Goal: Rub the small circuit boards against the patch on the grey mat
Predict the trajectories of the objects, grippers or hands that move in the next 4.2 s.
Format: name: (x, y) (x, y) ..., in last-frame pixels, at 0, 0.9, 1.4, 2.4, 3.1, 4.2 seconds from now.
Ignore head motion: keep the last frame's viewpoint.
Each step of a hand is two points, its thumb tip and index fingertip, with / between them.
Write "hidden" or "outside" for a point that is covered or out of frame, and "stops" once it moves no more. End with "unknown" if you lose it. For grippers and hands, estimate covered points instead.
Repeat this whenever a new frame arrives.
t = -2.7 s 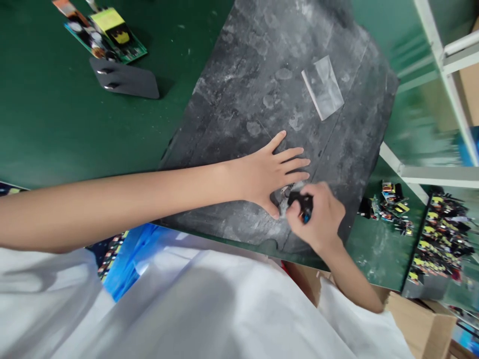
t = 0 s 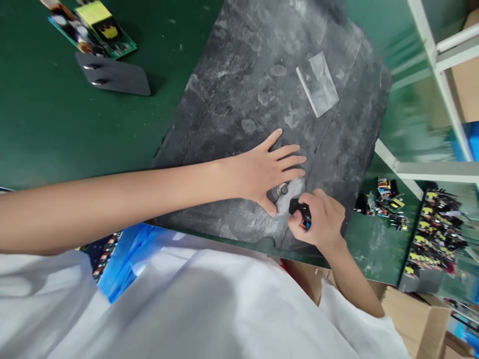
small circuit board with black cover: (300, 212) (309, 201) (311, 200) (318, 200) (311, 198) (306, 208)
right hand: (302, 203)/(301, 200) (303, 204)/(303, 201) (307, 202)/(308, 197) (313, 198)/(318, 192) (307, 199)/(308, 194) (303, 204)/(303, 199)

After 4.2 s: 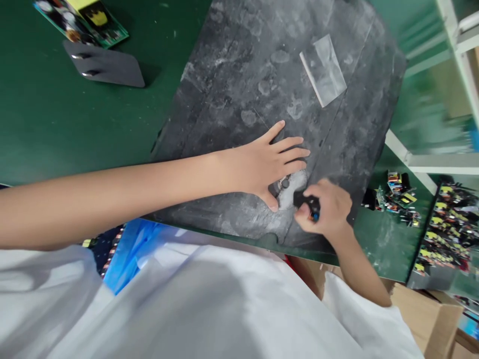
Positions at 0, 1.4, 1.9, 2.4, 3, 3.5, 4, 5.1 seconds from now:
small circuit board with black cover: (308, 204) (298, 207) (292, 214) (300, 197) (307, 182) (296, 200) (289, 213) (293, 203)
right hand: (305, 200)/(305, 195) (298, 201)/(299, 195) (292, 207)/(292, 202) (295, 197)/(297, 191) (304, 183)/(307, 176) (292, 199)/(294, 195) (288, 213)/(285, 207) (290, 202)/(290, 197)

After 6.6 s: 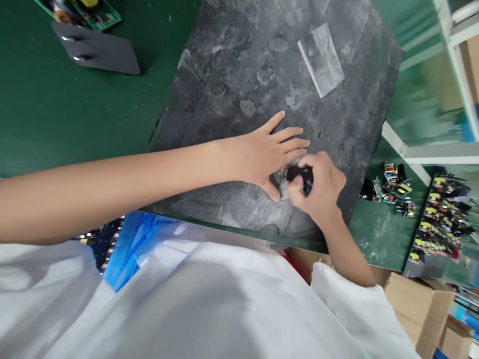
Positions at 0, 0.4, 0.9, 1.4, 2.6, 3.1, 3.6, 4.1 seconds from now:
small circuit board with black cover: (301, 177) (295, 197) (296, 195) (298, 195) (298, 190) (309, 170) (295, 195) (297, 200)
right hand: (299, 179)/(299, 173) (292, 194)/(292, 189) (293, 193)/(293, 188) (296, 193)/(296, 187) (297, 185)/(296, 180) (304, 177)/(304, 170) (294, 188)/(294, 184) (296, 190)/(294, 188)

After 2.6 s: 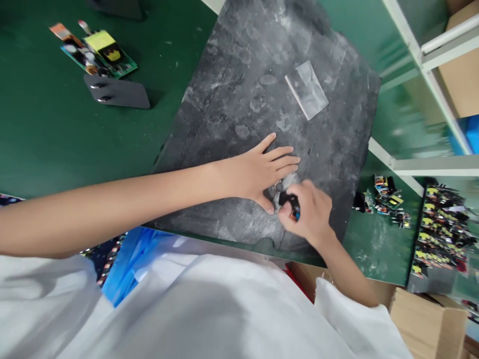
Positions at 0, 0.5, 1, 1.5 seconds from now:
small circuit board with black cover: (290, 203) (299, 185) (288, 209) (290, 213)
right hand: (289, 199)/(289, 194) (295, 191)/(295, 185) (287, 201)/(286, 198) (289, 204)/(287, 201)

